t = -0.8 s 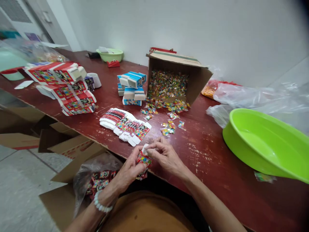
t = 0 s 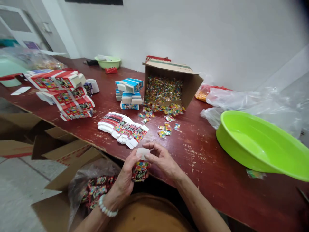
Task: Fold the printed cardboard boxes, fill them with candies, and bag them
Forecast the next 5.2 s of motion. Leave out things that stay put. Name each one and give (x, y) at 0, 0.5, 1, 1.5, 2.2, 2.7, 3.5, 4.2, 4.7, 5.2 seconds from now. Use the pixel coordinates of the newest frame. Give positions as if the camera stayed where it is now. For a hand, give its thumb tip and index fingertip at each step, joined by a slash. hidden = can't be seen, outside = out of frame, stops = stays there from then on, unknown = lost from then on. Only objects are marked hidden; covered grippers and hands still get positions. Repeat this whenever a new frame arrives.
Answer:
red printed candy box: (141, 168) (139, 170) (137, 171) (135, 173) (124, 163) hidden hidden hidden hidden hidden
red printed candy box: (137, 134) (137, 134) (137, 134) (137, 134) (137, 134) (137, 134) (137, 135) (131, 156) (133, 146) (138, 156)
left hand: (143, 154)/(144, 150) (140, 152)/(144, 153) (140, 153)/(146, 148) (136, 151)/(145, 149) (123, 147)/(129, 144) (94, 168)/(91, 160) (132, 140)/(132, 135) (139, 165)/(139, 168) (142, 149)/(141, 146) (137, 147)/(136, 144)
right hand: (144, 155)/(143, 148) (143, 156)/(139, 157) (138, 159)/(137, 159) (135, 158)/(139, 162) (123, 174)/(122, 149) (136, 142)/(141, 127) (146, 127)/(147, 128) (136, 137)/(135, 136) (139, 140)/(138, 145) (142, 142)/(142, 144)

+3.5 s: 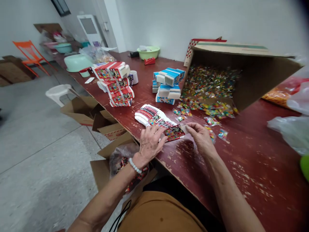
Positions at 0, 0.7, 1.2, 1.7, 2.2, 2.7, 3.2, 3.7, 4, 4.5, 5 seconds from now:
red printed candy box: (173, 133) (171, 159) (171, 148) (176, 161) (175, 159) (177, 163) (176, 162) (175, 195) (152, 200) (172, 166) (172, 171)
small clear candy packet: hidden hidden hidden hidden hidden hidden hidden (203, 130) (202, 131) (199, 148) hidden
left hand: (167, 137)/(167, 131) (182, 177)/(178, 177) (182, 154)/(179, 149) (176, 149)/(173, 144) (179, 147)/(175, 142) (177, 140)/(188, 152) (176, 141)/(183, 146) (177, 182)/(174, 180) (151, 205)/(156, 193) (179, 170)/(181, 158) (175, 155)/(181, 163)
right hand: (185, 126)/(185, 127) (177, 138)/(174, 136) (180, 142)/(176, 146) (183, 146)/(181, 147) (185, 148)/(182, 149) (182, 149)/(177, 147) (183, 154)/(175, 153) (210, 129)/(212, 128) (208, 134)/(212, 134) (208, 145)/(210, 139) (185, 157)/(184, 146)

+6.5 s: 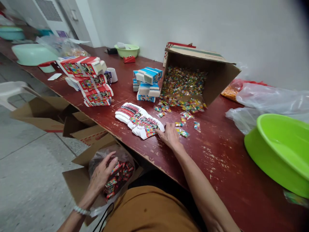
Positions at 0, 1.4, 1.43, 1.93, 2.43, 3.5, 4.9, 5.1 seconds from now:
red printed candy box: (151, 128) (145, 148) (146, 146) (147, 152) (149, 159) (146, 161) (149, 168) (151, 187)
left hand: (118, 156)/(118, 152) (152, 155)/(152, 149) (152, 156)/(152, 148) (144, 152)/(140, 140) (145, 150)/(143, 147) (139, 146)/(156, 141) (151, 148)/(156, 148) (154, 166)/(155, 165)
right hand: (157, 129)/(163, 125) (147, 145)/(148, 149) (147, 145)/(148, 148) (143, 146)/(148, 136) (146, 147)/(149, 147) (147, 151)/(147, 150) (153, 148)/(149, 148) (178, 132)/(178, 128)

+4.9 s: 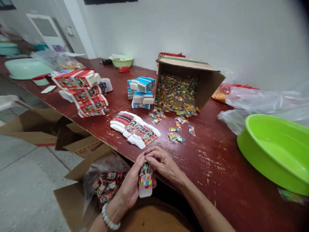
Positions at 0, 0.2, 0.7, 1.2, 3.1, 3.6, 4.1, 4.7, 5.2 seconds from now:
red printed candy box: (145, 178) (149, 198) (132, 182) (143, 173) (133, 174) hidden hidden hidden hidden
red printed candy box: (148, 135) (148, 135) (148, 135) (148, 135) (148, 135) (148, 135) (148, 135) (134, 173) (125, 172)
small clear candy packet: (178, 138) (178, 136) (177, 140) (150, 165) hidden hidden hidden hidden hidden
left hand: (146, 156)/(151, 157) (150, 175)/(152, 174) (139, 185)/(141, 178) (147, 177)/(149, 164) (130, 161)/(139, 154) unknown
right hand: (148, 157)/(145, 157) (173, 138)/(173, 134) (179, 139)/(176, 138) (152, 159)/(150, 160) unknown

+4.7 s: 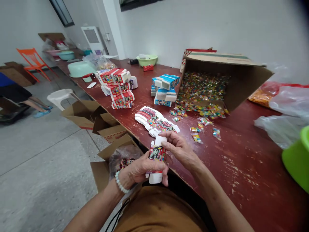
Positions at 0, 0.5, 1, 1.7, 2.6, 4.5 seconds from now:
red printed candy box: (157, 158) (149, 156) (152, 153) (157, 154) (155, 161) (160, 165)
left hand: (167, 166)/(169, 171) (162, 169)/(162, 173) (169, 167)/(168, 154) (155, 160)/(150, 139) (156, 150)/(156, 146) (158, 152)/(172, 146)
right hand: (161, 142)/(160, 137) (150, 152)/(148, 141) (153, 150)/(154, 152) (158, 142)/(161, 135) (157, 147)/(159, 150) unknown

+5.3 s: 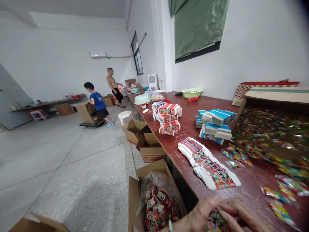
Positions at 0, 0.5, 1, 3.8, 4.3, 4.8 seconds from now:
red printed candy box: (216, 222) (227, 224) outside (217, 229) (207, 205) hidden
left hand: (218, 195)/(246, 216) (216, 196)/(240, 212) outside (213, 191)/(234, 206) (205, 183)/(212, 184) unknown

